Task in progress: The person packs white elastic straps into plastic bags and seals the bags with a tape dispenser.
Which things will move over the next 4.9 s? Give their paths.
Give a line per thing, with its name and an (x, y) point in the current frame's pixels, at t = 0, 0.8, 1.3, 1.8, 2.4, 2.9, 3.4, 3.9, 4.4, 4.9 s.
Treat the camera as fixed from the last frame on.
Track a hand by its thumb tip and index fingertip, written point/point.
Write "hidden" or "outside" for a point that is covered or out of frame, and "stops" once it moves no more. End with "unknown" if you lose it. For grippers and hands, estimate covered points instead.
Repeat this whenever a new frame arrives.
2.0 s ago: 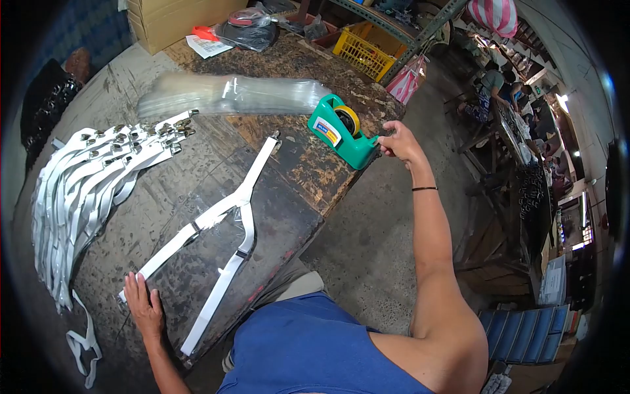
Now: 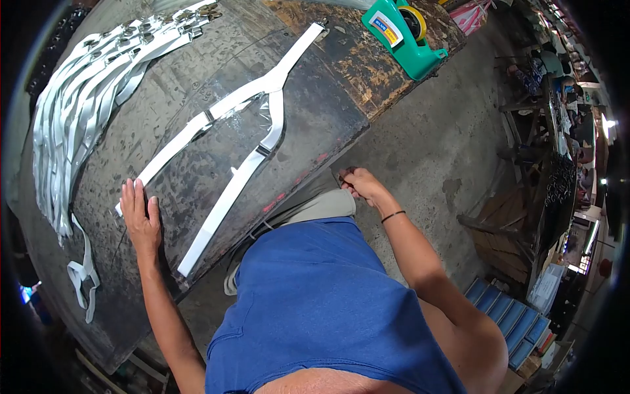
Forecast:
white Y-shaped elastic strap in clear plastic: (274, 81) (274, 81) (274, 81) (186, 144) (205, 130) (204, 132) (269, 86) (267, 84) (266, 84) (284, 81)
left hand: (150, 199)/(137, 179) (151, 198)/(137, 179) (153, 200)/(139, 185) (152, 202)/(132, 187) (153, 204)/(135, 191) (153, 204)/(135, 191) (153, 203)/(135, 191) (151, 204)/(133, 192) (148, 206)/(134, 192) (157, 200)/(137, 182)
right hand: (338, 176)/(340, 183) (332, 177)/(331, 181) (349, 154)/(349, 155) (139, 159)/(147, 153) (141, 178)/(143, 173) (143, 177)/(145, 169) (143, 175)/(144, 157) (154, 206)/(129, 175) (153, 194)/(128, 162) (290, 43)/(273, 27)

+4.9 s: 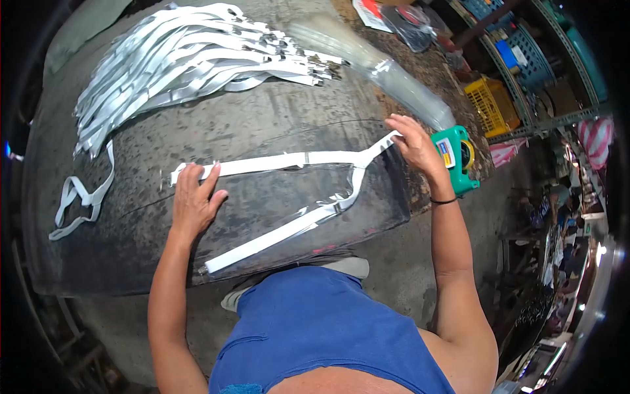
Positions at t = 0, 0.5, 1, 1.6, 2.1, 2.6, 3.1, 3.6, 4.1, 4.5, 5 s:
white Y-shaped elastic strap in clear plastic: (360, 160) (352, 156) (365, 26) hidden (500, 48) (504, 18) outside hidden (198, 41) hidden hidden
left hand: (224, 194)/(216, 168) (224, 195)/(216, 165) (178, 204)/(155, 179) (177, 215)/(159, 201) (180, 213)/(169, 200) (206, 211)/(186, 186) (166, 245)/(150, 233) (160, 242)/(147, 231) (162, 240)/(148, 227) (160, 240)/(146, 229) (243, 215)/(229, 178)
right hand: (391, 140)/(386, 122) (370, 164)/(370, 151) (454, 6)/outside unknown

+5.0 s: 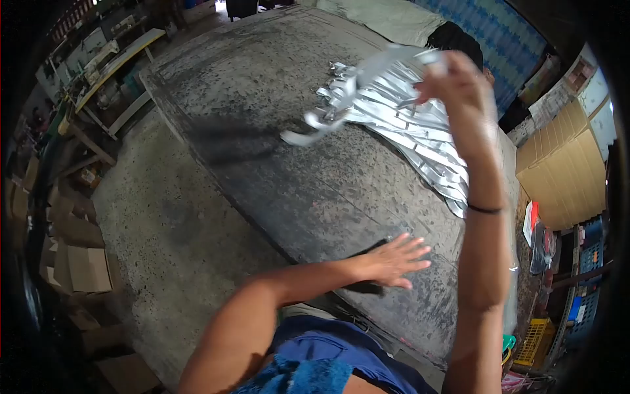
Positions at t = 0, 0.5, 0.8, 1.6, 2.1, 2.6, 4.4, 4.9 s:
white Y-shaped elastic strap: (369, 71) (563, 304) (547, 311) (535, 313) (529, 314) (522, 372) (553, 308) hidden
blue towel: (300, 377) (300, 377) (300, 377) (300, 377) (377, 368) (422, 354) (95, 189) hidden
left hand: (406, 282)/(423, 256) (165, 163)/(160, 168) (178, 194)/(174, 193) unknown

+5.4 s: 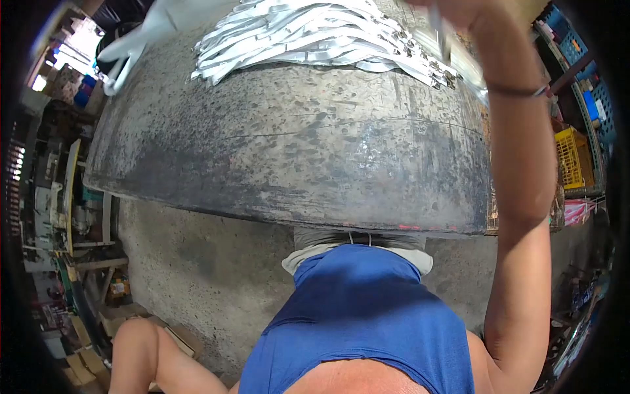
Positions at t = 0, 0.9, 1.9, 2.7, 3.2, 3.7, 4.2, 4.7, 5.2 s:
clear plastic sleeve bag: hidden hidden hidden hidden hidden (506, 115) (502, 64) (309, 111) (331, 225)

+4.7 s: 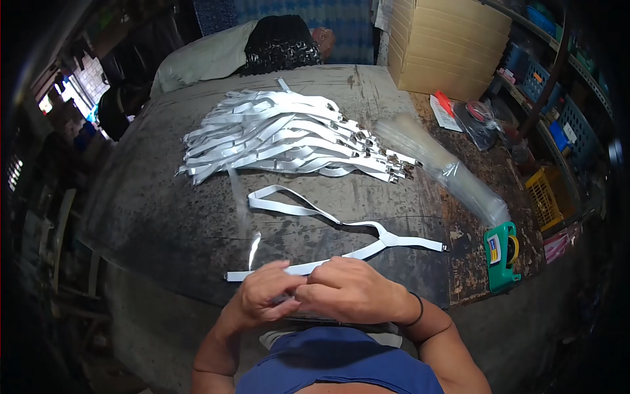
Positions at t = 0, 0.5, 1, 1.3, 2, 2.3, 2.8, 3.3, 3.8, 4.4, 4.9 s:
clear plastic sleeve bag: (254, 248) (284, 321) (297, 280) (271, 303) (295, 288) (293, 287) (294, 287) (299, 277) (298, 290) (299, 280) (291, 279)
left hand: (304, 314)/(304, 277) (267, 351)/(272, 341) (256, 342)/(257, 331) (268, 323)/(253, 292) (298, 293)/(297, 289) (300, 296)/(301, 292) (299, 292)/(299, 291) (298, 287)/(303, 291) (301, 291)/(308, 290) (303, 290)/(307, 292) (301, 295)/(306, 288)
right hand: (311, 307)/(305, 294) (302, 305)/(306, 298) (317, 269)/(324, 265) (291, 297)/(294, 293) (299, 286)/(302, 280) (293, 289)/(297, 283) (293, 286)/(300, 282) (303, 262)/(302, 262) (293, 279)/(304, 278) (300, 275)/(303, 271) (295, 285)/(302, 280)

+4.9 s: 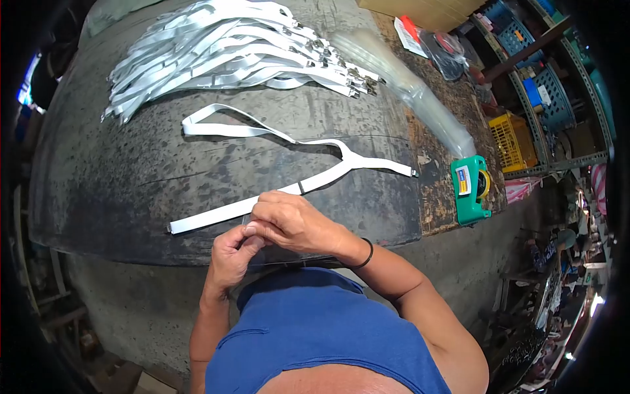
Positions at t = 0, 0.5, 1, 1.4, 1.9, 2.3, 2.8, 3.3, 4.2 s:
white Y-shaped elastic strap: (349, 162) (347, 162) (338, 158) (331, 153) (329, 152) (342, 158) (348, 154) (328, 165) (308, 174)
clear plastic sleeve bag: (247, 223) (262, 229) (262, 230) (261, 232) (258, 234) (235, 232) (204, 238) (148, 286) (197, 248)
left hand: (262, 240)/(267, 230) (260, 236)/(261, 237) (261, 236)/(263, 236) (263, 236)/(264, 236) (259, 237)/(260, 237) (238, 224)/(239, 223) (195, 224)/(198, 219) (128, 272)/(132, 268) (194, 245)/(197, 246)
right hand: (255, 230)/(262, 222) (359, 169)/(362, 153) (357, 169)/(357, 157) (351, 153)/(352, 160) (350, 152)/(349, 164) (363, 164)/(356, 144) (384, 158)/(384, 139) (191, 219)/(188, 211) (208, 227)/(201, 222)

